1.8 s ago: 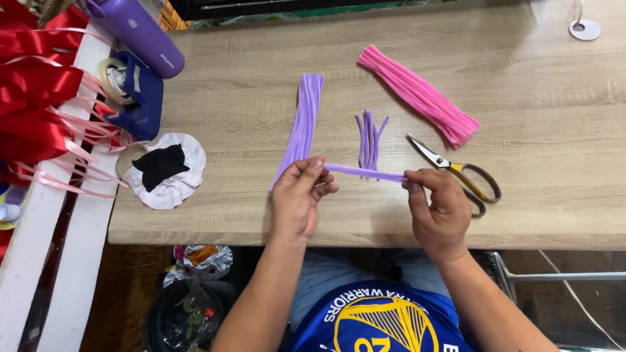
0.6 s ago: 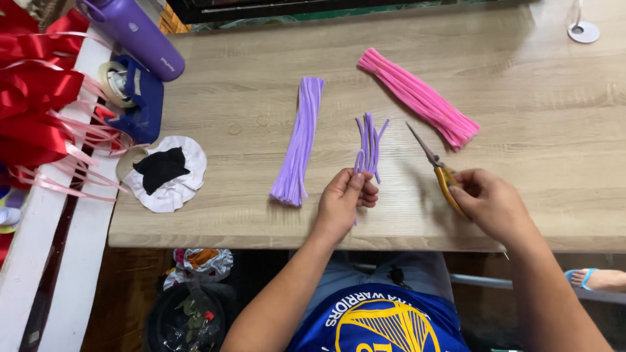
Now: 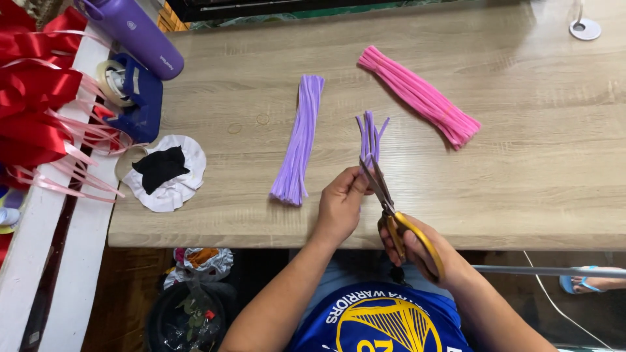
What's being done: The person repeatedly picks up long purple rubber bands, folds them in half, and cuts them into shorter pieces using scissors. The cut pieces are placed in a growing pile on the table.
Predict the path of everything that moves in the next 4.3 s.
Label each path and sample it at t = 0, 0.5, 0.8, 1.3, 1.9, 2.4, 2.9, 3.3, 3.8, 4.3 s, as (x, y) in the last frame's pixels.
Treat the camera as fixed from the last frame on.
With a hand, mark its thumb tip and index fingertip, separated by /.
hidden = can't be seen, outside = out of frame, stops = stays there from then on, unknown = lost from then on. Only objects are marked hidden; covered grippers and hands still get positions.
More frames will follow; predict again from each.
yellow-handled scissors: (393, 215) (390, 208) (391, 204) (450, 177) (464, 178) stops
purple pipe cleaner: (363, 174) (366, 178) (367, 180) (350, 156) (355, 144) stops
purple pipe cleaner: hidden hidden hidden hidden hidden hidden (283, 131) (334, 105) (404, 195) (403, 187)
left hand: (367, 176)/(377, 172) (371, 180)/(378, 182) (371, 180)/(378, 185) (355, 149)/(343, 134) (332, 136)/(332, 126) (304, 165)/(288, 153) (272, 148)/(276, 146) (316, 182)/(321, 164) (359, 224)/(361, 221) (322, 208)/(325, 201)
right hand: (406, 235)/(382, 235) (403, 220)/(378, 222) (403, 216)/(380, 222) (455, 199)/(467, 187) (469, 197)/(483, 181) (458, 184)/(459, 178) (415, 196)/(416, 189) (392, 203)/(393, 171) (427, 168)/(416, 158) (461, 151)/(454, 144)

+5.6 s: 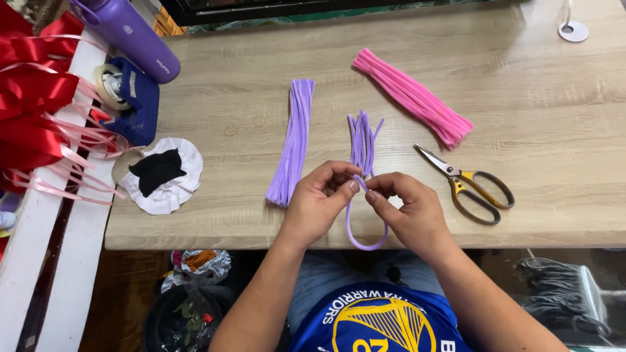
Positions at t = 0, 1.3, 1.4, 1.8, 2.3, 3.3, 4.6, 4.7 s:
yellow-handled scissors: (459, 176) (459, 176) (459, 176) (459, 176) (459, 176) (459, 176) (398, 211) (374, 220)
purple pipe cleaner: (367, 247) (355, 170) (354, 171) (354, 171) (356, 168) (359, 177) (337, 177) (338, 177)
left hand: (355, 182)/(357, 168) (315, 149)/(315, 149) (313, 151)/(313, 150) (309, 150)/(309, 151) (308, 154)/(307, 155) (313, 170)/(315, 171) (344, 180)/(358, 184) (344, 178)/(358, 181)
right hand: (368, 195)/(367, 184) (391, 192)/(392, 177) (392, 191)/(392, 178) (390, 191)/(394, 175) (391, 183)/(398, 166) (400, 182)/(405, 179) (414, 228)/(402, 213) (402, 239)/(371, 227)

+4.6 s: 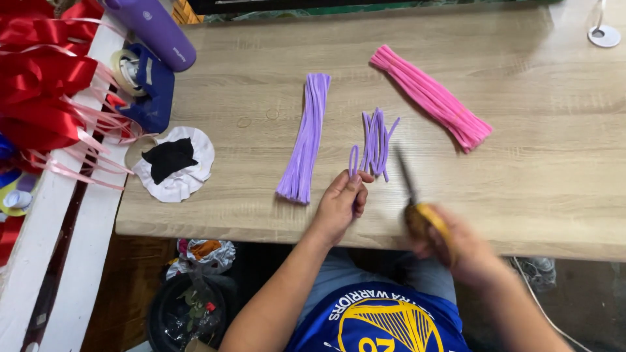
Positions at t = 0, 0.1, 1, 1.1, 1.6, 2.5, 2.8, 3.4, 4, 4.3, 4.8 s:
yellow-handled scissors: (415, 210) (390, 218) (388, 201) (388, 201) (475, 178) (480, 175) stops
purple pipe cleaner: (353, 172) (355, 172) (367, 181) (367, 181) (353, 141) stops
left hand: (357, 176)/(371, 181) (358, 175)/(372, 179) (369, 183)/(377, 189) (369, 182)/(378, 187) (363, 145)/(365, 145) (311, 168)/(304, 162) (312, 177)/(297, 166) (300, 154)/(294, 156) (301, 157)/(293, 158) (296, 154)/(291, 158) (295, 154)/(293, 155)
right hand: (427, 229)/(414, 213) (415, 239)/(382, 226) (402, 209)/(376, 222) (398, 214)/(379, 227) (456, 197)/(466, 201) (487, 187)/(494, 178) (399, 209)/(399, 204) (399, 191)/(400, 187) (404, 185)/(406, 182) (402, 184)/(402, 180) (400, 190)/(401, 185)

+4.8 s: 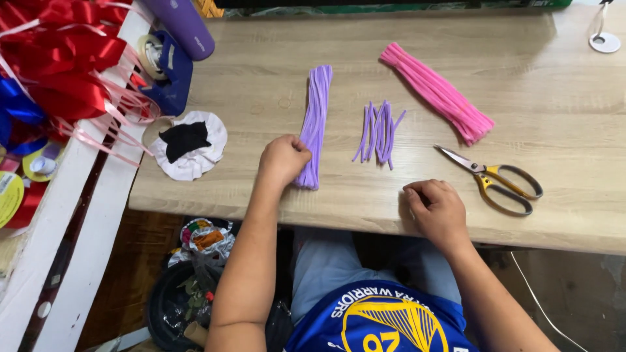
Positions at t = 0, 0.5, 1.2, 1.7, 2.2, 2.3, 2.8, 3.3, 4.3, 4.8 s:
purple pipe cleaner: hidden (299, 115) (321, 103) (417, 183) (428, 203) (429, 206) (428, 190) (439, 177) (397, 251) (384, 229)
purple pipe cleaner: hidden hidden (314, 105) (404, 166) (345, 122) (330, 91) (308, 117) (308, 117) hidden hidden
left hand: (306, 153)/(304, 154) (292, 133)/(294, 132) (289, 139)/(288, 139) (360, 209)/(362, 204) (306, 168)/(314, 178) (291, 141)/(295, 150) (285, 153)/(281, 156) (341, 187)/(350, 179) (381, 191)/(384, 179) (374, 181)/(378, 174)
right hand: (407, 192)/(408, 188) (409, 193)/(409, 190) (411, 190)/(411, 185) (426, 157)/(411, 142) (464, 153)/(440, 166) (473, 153)/(451, 165) (454, 190)/(448, 182) (494, 166)/(474, 160) (393, 205)/(389, 199) (421, 221)/(416, 190)

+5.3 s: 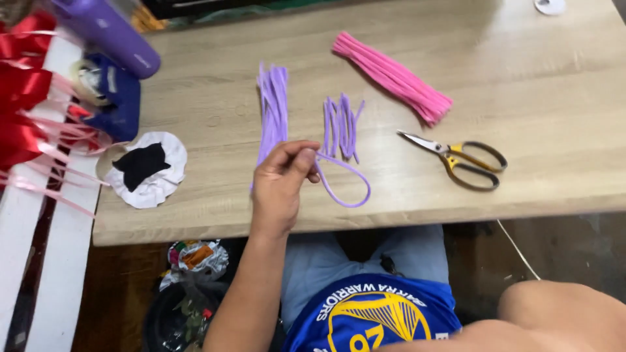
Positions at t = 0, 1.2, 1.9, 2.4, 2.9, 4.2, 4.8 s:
yellow-handled scissors: (448, 152) (448, 152) (448, 152) (448, 152) (464, 165) (370, 178) (401, 161)
purple pipe cleaner: (344, 183) (357, 175) (355, 169) (363, 199) (348, 158) (352, 158) (343, 136)
left hand: (310, 150)/(315, 142) (315, 162)/(320, 158) (309, 165)/(315, 160) (366, 204)/(367, 182) (348, 160)/(362, 166) (354, 162)/(361, 175) (349, 141)/(356, 143)
right hand: (552, 303)/(566, 280) (398, 187)/(403, 176) (396, 176)/(400, 170) (391, 191)/(387, 188) (481, 189)/(493, 171) (380, 185)/(363, 203) (394, 172)/(392, 184)

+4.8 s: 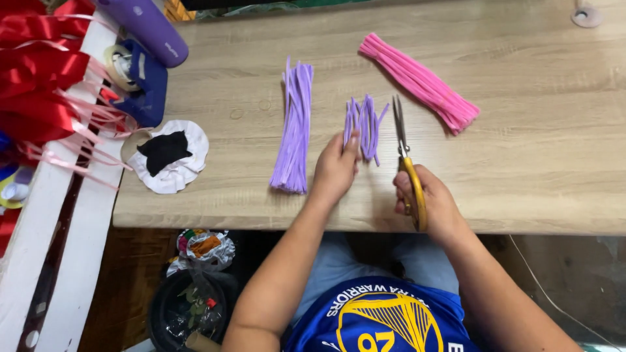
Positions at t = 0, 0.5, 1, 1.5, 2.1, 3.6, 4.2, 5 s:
yellow-handled scissors: (406, 160) (417, 162) (422, 162) stops
purple pipe cleaner: hidden hidden hidden (395, 152) (388, 180) (371, 202) (359, 159) (351, 159)
left hand: (353, 138)/(360, 141) (346, 141)/(344, 121) (297, 142)/(291, 144) (367, 186)/(364, 182) (344, 204)/(344, 197) (355, 160)/(358, 149) (319, 139)/(325, 134) (311, 144)/(315, 140)
right hand: (397, 171)/(396, 184) (412, 187)/(427, 178) (430, 182)/(444, 164) (426, 145)/(407, 130) (435, 150)/(425, 146) (363, 169)/(364, 160) (386, 175)/(390, 154) (381, 178)/(387, 163)

